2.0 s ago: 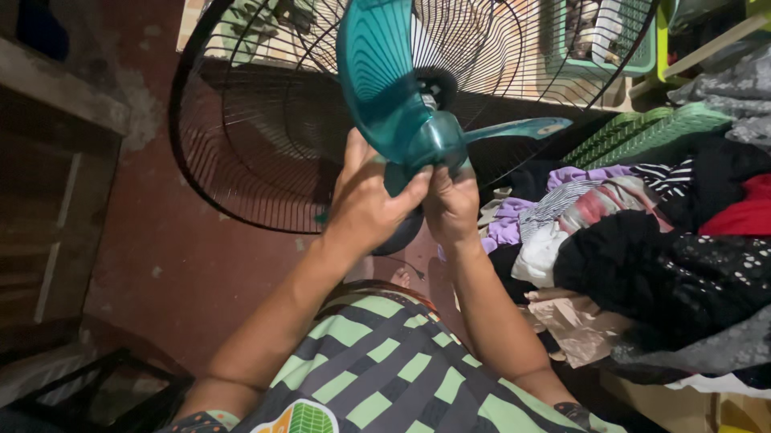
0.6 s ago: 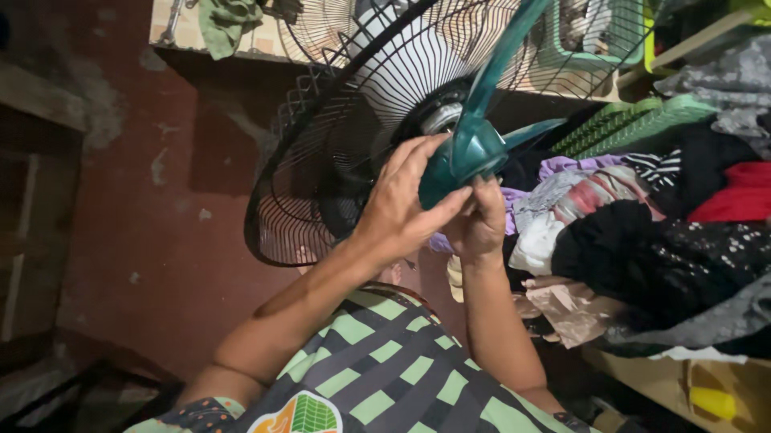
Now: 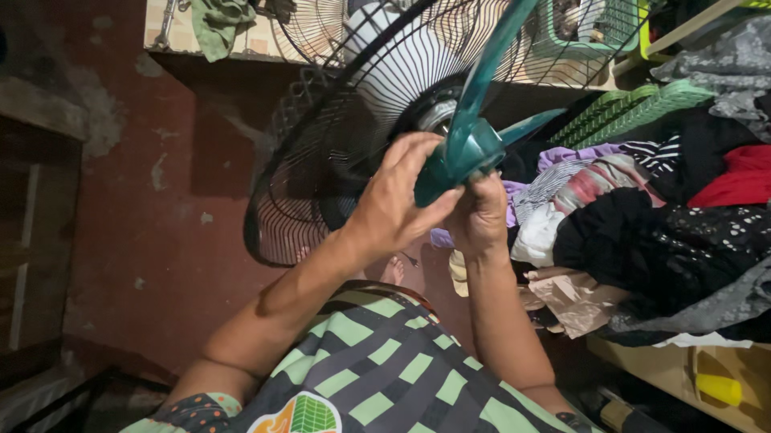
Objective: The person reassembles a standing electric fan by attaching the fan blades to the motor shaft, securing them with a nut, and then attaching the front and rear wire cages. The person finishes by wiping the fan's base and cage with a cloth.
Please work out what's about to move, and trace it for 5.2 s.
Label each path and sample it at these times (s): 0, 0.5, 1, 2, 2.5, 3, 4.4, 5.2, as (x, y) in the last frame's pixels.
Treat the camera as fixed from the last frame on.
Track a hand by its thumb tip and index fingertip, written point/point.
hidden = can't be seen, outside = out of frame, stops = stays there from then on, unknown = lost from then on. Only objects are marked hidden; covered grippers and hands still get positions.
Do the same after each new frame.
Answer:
teal plastic fan blade: (470, 147) (477, 161) (473, 163) (495, 191) (500, 187) (495, 170) (493, 171) (506, 181)
left hand: (456, 196)/(440, 141) (466, 207)/(447, 143) (459, 212)/(427, 141) (434, 169)/(444, 131) (436, 169)/(445, 126) (428, 164)/(446, 134) (405, 143)/(441, 137) (410, 153)/(451, 148)
right hand: (474, 170)/(456, 147) (491, 186)/(466, 156) (489, 185)/(487, 146) (503, 180)/(489, 148) (492, 193)/(489, 156) (506, 194)/(482, 162) (499, 203)/(479, 168) (493, 206)/(479, 164)

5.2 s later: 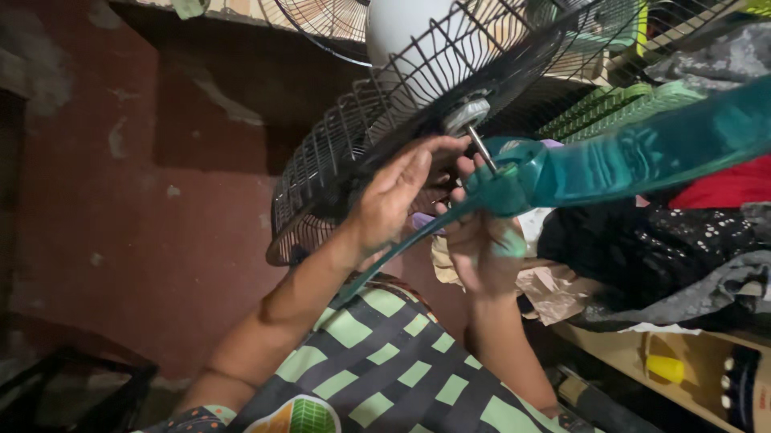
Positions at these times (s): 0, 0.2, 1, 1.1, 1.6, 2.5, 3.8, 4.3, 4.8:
teal plastic fan blade: (512, 180) (515, 182) (527, 200) (527, 200) (524, 202) (529, 203) (495, 160) (469, 172) (446, 141)
left hand: (417, 151)/(458, 147) (426, 159)/(466, 150) (443, 185)/(473, 173) (441, 183)/(471, 169) (444, 185)/(471, 176) (439, 188)/(476, 165) (434, 204)/(430, 137) (462, 200)/(457, 157) (452, 180)/(457, 163)
right hand: (499, 206)/(484, 162) (506, 205)/(486, 162) (513, 230)/(496, 181) (514, 226)/(498, 182) (512, 229)/(494, 199) (520, 222)/(509, 190) (494, 188)/(492, 155) (467, 197)/(482, 152) (470, 163)/(481, 120)

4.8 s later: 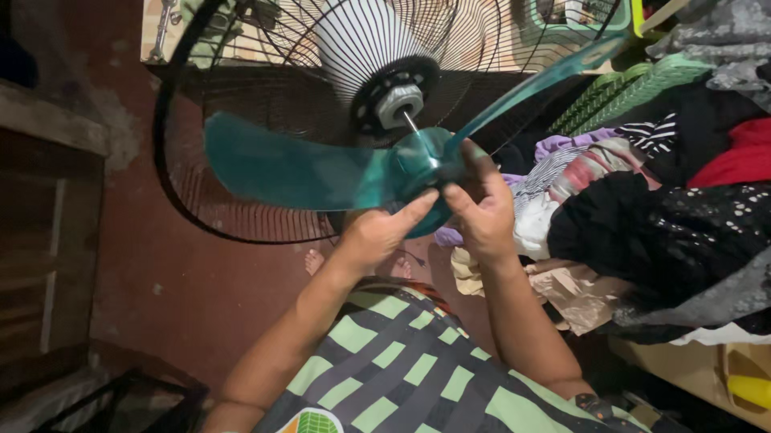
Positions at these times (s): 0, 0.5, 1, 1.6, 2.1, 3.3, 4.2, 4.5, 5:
teal plastic fan blade: (424, 168) (420, 162) (453, 215) (454, 222) (457, 217) (439, 153) (436, 159) stops
left hand: (431, 208)/(435, 190) (420, 196)/(422, 170) (430, 244)/(430, 199) (437, 266)/(443, 224) (422, 239)/(431, 188) (431, 192)/(411, 133) (425, 197)/(410, 137) (420, 196)/(408, 155) (427, 195)/(412, 151)
right hand: (449, 188)/(461, 142) (448, 191)/(453, 140) (466, 220)/(473, 179) (475, 210)/(468, 188) (470, 200)/(441, 172) (448, 188)/(429, 146) (455, 200)/(434, 155) (455, 190)/(432, 157) (452, 189)/(430, 158)

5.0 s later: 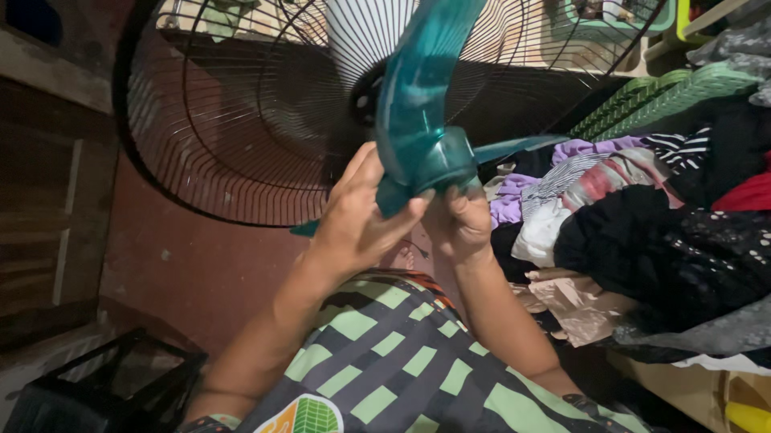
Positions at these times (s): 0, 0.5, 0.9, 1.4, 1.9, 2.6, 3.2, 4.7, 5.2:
teal plastic fan blade: (436, 159) (439, 146) (439, 138) (440, 137) (434, 132) (430, 134) (427, 135) (445, 179) (455, 196)
left hand: (429, 199)/(416, 151) (430, 185)/(413, 129) (432, 177)/(405, 118) (437, 177)/(408, 108) (435, 174)/(415, 116) (444, 161)/(385, 85) (442, 163)/(402, 102) (383, 282)/(387, 240) (415, 297)/(425, 238)
right hand: (457, 191)/(436, 155) (454, 181)/(438, 143) (455, 169)/(439, 134) (455, 165)/(437, 132) (449, 161)/(436, 126) (443, 169)/(431, 123) (440, 170)/(427, 131) (409, 207)/(485, 181) (430, 219)/(498, 198)

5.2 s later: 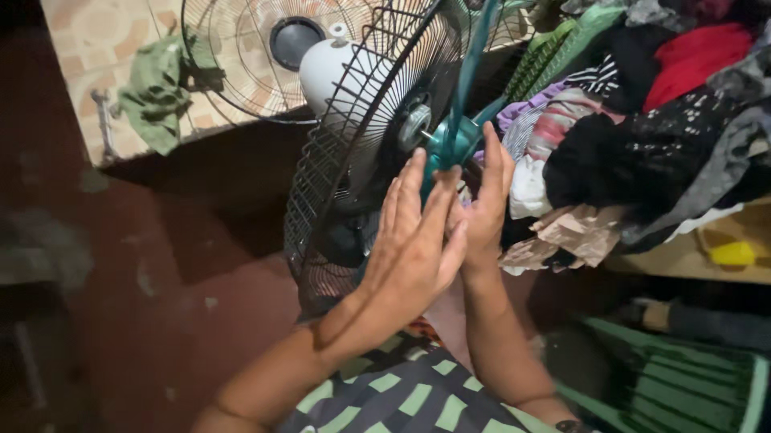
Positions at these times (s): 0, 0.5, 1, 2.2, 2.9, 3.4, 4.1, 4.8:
teal plastic fan blade: (454, 141) (453, 137) (473, 145) (435, 125) (446, 120) (482, 141) (454, 127) (451, 131)
standing fan with white motor and black rear cage: (392, 114) (392, 114) (392, 114) (392, 114) (382, 101) stops
left hand: (461, 228)/(450, 170) (485, 246)/(460, 178) (515, 287)/(509, 207) outside outside/(333, 35) (307, 6)/(331, 34) (308, 10)/(331, 38) (319, 10)/(341, 42)
right hand: (442, 169)/(489, 125) (445, 173)/(485, 133) (439, 165)/(497, 131) (427, 143)/(471, 109) (429, 147)/(457, 119) (484, 180)/(481, 172) (522, 147)/(527, 118) (454, 139)/(484, 116)

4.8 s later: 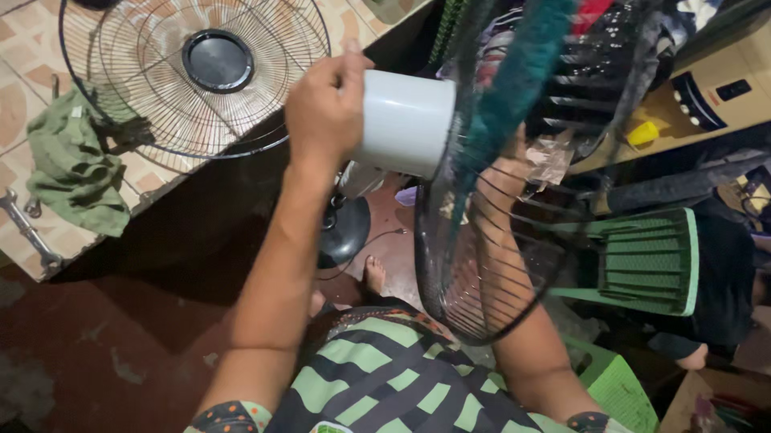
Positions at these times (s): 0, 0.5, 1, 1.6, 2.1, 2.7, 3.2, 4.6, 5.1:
teal plastic fan blade: (488, 132) (479, 133) (466, 132) (468, 115) (497, 119) (451, 158) stops
standing fan with white motor and black rear cage: (437, 130) (422, 128) (413, 124) (425, 112) (458, 110) (418, 99) stops
left hand: (355, 49)/(368, 72) (399, 88)/(394, 70) (397, 83)/(394, 66) (400, 77)/(394, 57) (420, 105)/(416, 66) (467, 263)/(483, 237) (369, 301)/(374, 286) (115, 96)/(119, 88) (158, 117)/(144, 93)
right hand: (492, 139)/(516, 108) (549, 121)/(529, 93) (485, 122)/(494, 88) (493, 137)/(496, 111) (529, 138)/(537, 107) (584, 334)/(596, 307) outside (121, 129)/(110, 115) (156, 160)/(152, 141)

